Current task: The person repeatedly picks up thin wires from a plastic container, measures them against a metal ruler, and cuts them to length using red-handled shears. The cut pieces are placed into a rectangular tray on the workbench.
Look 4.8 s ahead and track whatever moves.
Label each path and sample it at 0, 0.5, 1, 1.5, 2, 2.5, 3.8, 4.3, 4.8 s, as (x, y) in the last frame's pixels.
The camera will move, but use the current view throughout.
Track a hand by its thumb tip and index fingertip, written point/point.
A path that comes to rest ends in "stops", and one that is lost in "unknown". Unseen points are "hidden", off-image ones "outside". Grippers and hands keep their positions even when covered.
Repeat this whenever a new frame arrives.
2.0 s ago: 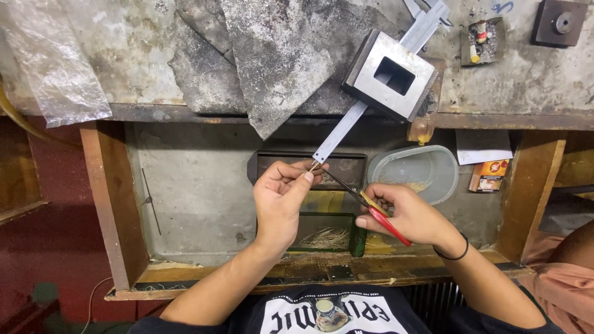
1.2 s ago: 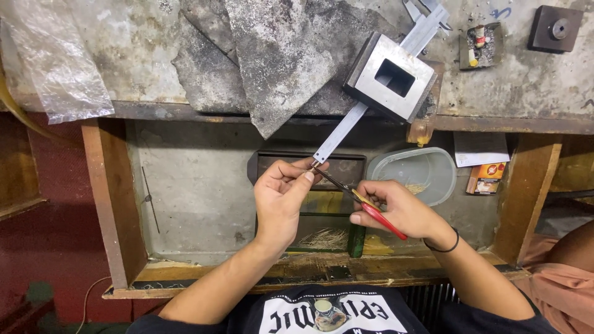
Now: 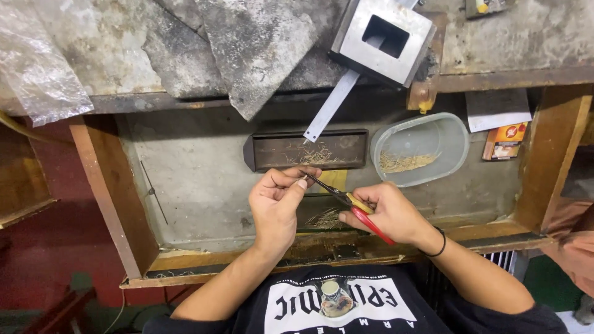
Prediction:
red and yellow handled shears: (349, 202) (357, 196) (447, 200) (534, 182) (535, 186) (528, 179) (359, 254) (341, 232) (337, 219)
left hand: (305, 181)/(299, 184) (304, 185)/(301, 183) (333, 223)/(332, 220) (399, 148)/(407, 152) (391, 150)/(391, 158) (401, 151)/(400, 157) (342, 209)/(345, 199) (325, 192)/(327, 181) (322, 185)/(326, 179)
right hand: (342, 218)/(363, 222) (346, 210)/(362, 221) (429, 217)/(447, 205) (504, 180)/(518, 173) (514, 181)/(527, 177) (507, 175)/(522, 174) (334, 222)/(353, 223) (318, 203)/(331, 203) (315, 194)/(328, 195)

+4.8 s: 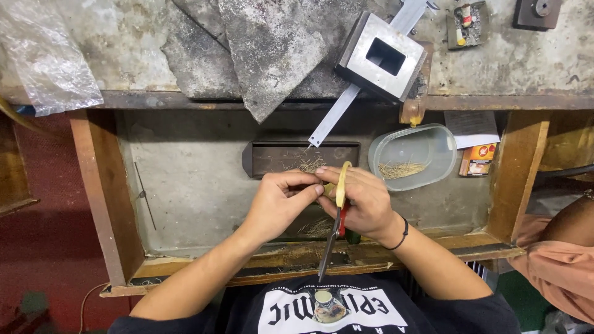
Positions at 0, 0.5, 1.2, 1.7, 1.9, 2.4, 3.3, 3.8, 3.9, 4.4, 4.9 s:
red and yellow handled shears: (338, 219) (336, 219) (334, 220) (337, 220) (333, 220) (335, 219) (351, 187) (352, 163) (355, 155) (353, 144) (353, 143)
small bunch of thin wires: hidden hidden hidden hidden hidden hidden (320, 189) (313, 179) (313, 176) (309, 170) (308, 167)
left hand: (323, 187)/(327, 182) (320, 185)/(327, 181) (319, 186)/(320, 175) (317, 187)/(320, 177) (316, 186)/(320, 177) (315, 185)/(320, 177) (317, 193)/(324, 188) (309, 183)/(311, 178) (311, 183)/(306, 178) (309, 177)/(304, 173) (305, 172)/(305, 175)
right hand: (317, 196)/(329, 196) (316, 195)/(328, 195) (317, 195)/(328, 194) (318, 198)/(332, 195) (313, 199)/(327, 198) (315, 197)/(329, 196) (327, 191)/(340, 182) (316, 176)/(329, 168) (318, 171)/(332, 162) (314, 167)/(329, 155) (313, 165)/(329, 152)

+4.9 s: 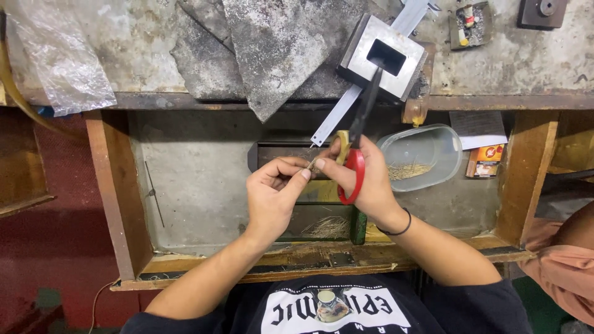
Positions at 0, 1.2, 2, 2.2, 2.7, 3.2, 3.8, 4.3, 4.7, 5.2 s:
red and yellow handled shears: (355, 142) (382, 166) (382, 163) (381, 160) (386, 163) (431, 170) (414, 161) (411, 163) (408, 165) (398, 180)
small bunch of thin wires: (311, 165) (322, 170) (337, 184) (336, 184) (338, 184) (323, 174) (312, 157) (312, 154) stops
left hand: (308, 171)/(307, 173) (321, 176)/(316, 178) (334, 191)/(329, 191) (333, 189)/(328, 190) (334, 189)/(331, 189) (319, 181)/(314, 184) (312, 164)/(308, 168) (311, 159)/(306, 163) stops
right hand: (316, 163)/(331, 151) (343, 180)/(359, 170) (342, 183)/(356, 173) (342, 183)/(355, 172) (344, 182)/(359, 173) (412, 173)/(424, 167) (398, 163)/(410, 158) (398, 166)/(409, 162) (395, 168)/(406, 165) (379, 184)/(394, 178)

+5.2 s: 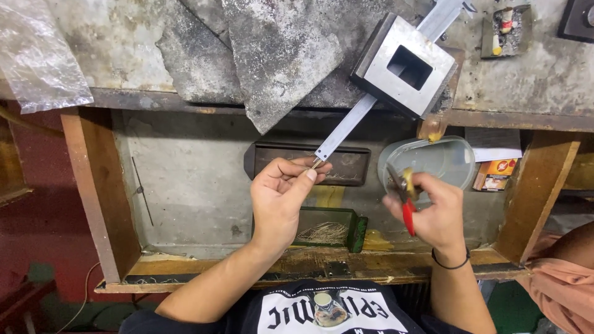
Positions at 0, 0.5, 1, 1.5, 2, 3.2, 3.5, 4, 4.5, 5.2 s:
red and yellow handled shears: (405, 195) (363, 204) (361, 200) (359, 198) (354, 210) (421, 214) (517, 192) (542, 199) (528, 191) (531, 186)
small bunch of thin wires: (316, 165) (315, 166) (315, 167) (314, 167) (311, 182) hidden hidden hidden hidden hidden
left hand: (314, 173)/(310, 174) (314, 172)/(310, 174) (313, 173)/(309, 175) (314, 173)/(309, 175) (311, 186)/(306, 188) (318, 239)/(319, 226) (370, 233)/(363, 230) (406, 189)/(397, 174) (400, 182)/(401, 179) (421, 182)/(431, 171)
right hand: (384, 197)/(400, 193) (351, 224)/(361, 218) (349, 219)/(359, 214) (346, 215)/(359, 211) (344, 222)/(359, 225) (404, 223)/(427, 216) (482, 194)/(527, 197) (524, 191)/(534, 191) (504, 190)/(531, 193) (503, 187)/(534, 198)

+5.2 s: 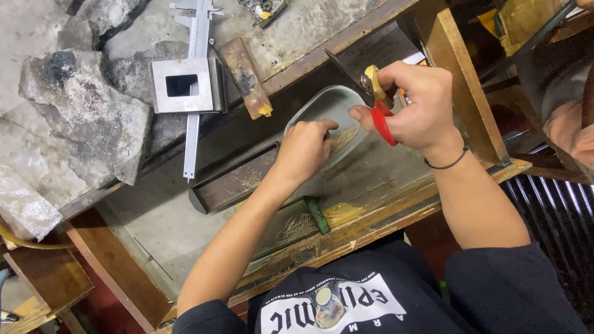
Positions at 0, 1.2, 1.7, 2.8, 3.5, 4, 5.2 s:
red and yellow handled shears: (371, 93) (342, 105) (334, 115) (324, 121) (336, 137) (332, 158) (329, 162)
left hand: (326, 141)/(336, 126) (331, 133)/(330, 107) (331, 138)/(330, 116) (329, 136)/(329, 112) (322, 132)/(313, 103) (330, 134)/(321, 105) (326, 135)/(315, 97)
right hand: (351, 109)/(381, 101) (342, 134)/(346, 110) (339, 140)/(341, 115) (348, 136)/(339, 114) (346, 136)/(339, 125) (321, 153)/(331, 135) (327, 145)/(328, 141)

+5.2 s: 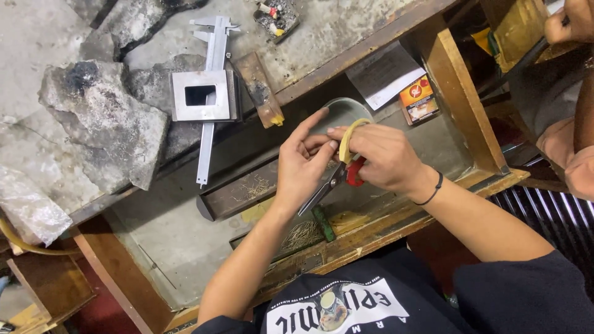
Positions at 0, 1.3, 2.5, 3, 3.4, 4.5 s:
red and yellow handled shears: (338, 169) (288, 189) (251, 179) (291, 174) (294, 174) (288, 191)
small bunch of thin wires: hidden (265, 206) (214, 198) (212, 191) stops
left hand: (334, 144)/(324, 107) (268, 212)/(267, 208) (215, 204)/(215, 210) (212, 197)/(211, 203) (210, 195)/(208, 201) (209, 193)/(208, 197)
right hand: (336, 153)/(338, 149) (268, 206)/(279, 188) (233, 197)/(237, 178) (274, 180)/(280, 167) (280, 180)/(284, 168) (286, 210)/(294, 201)

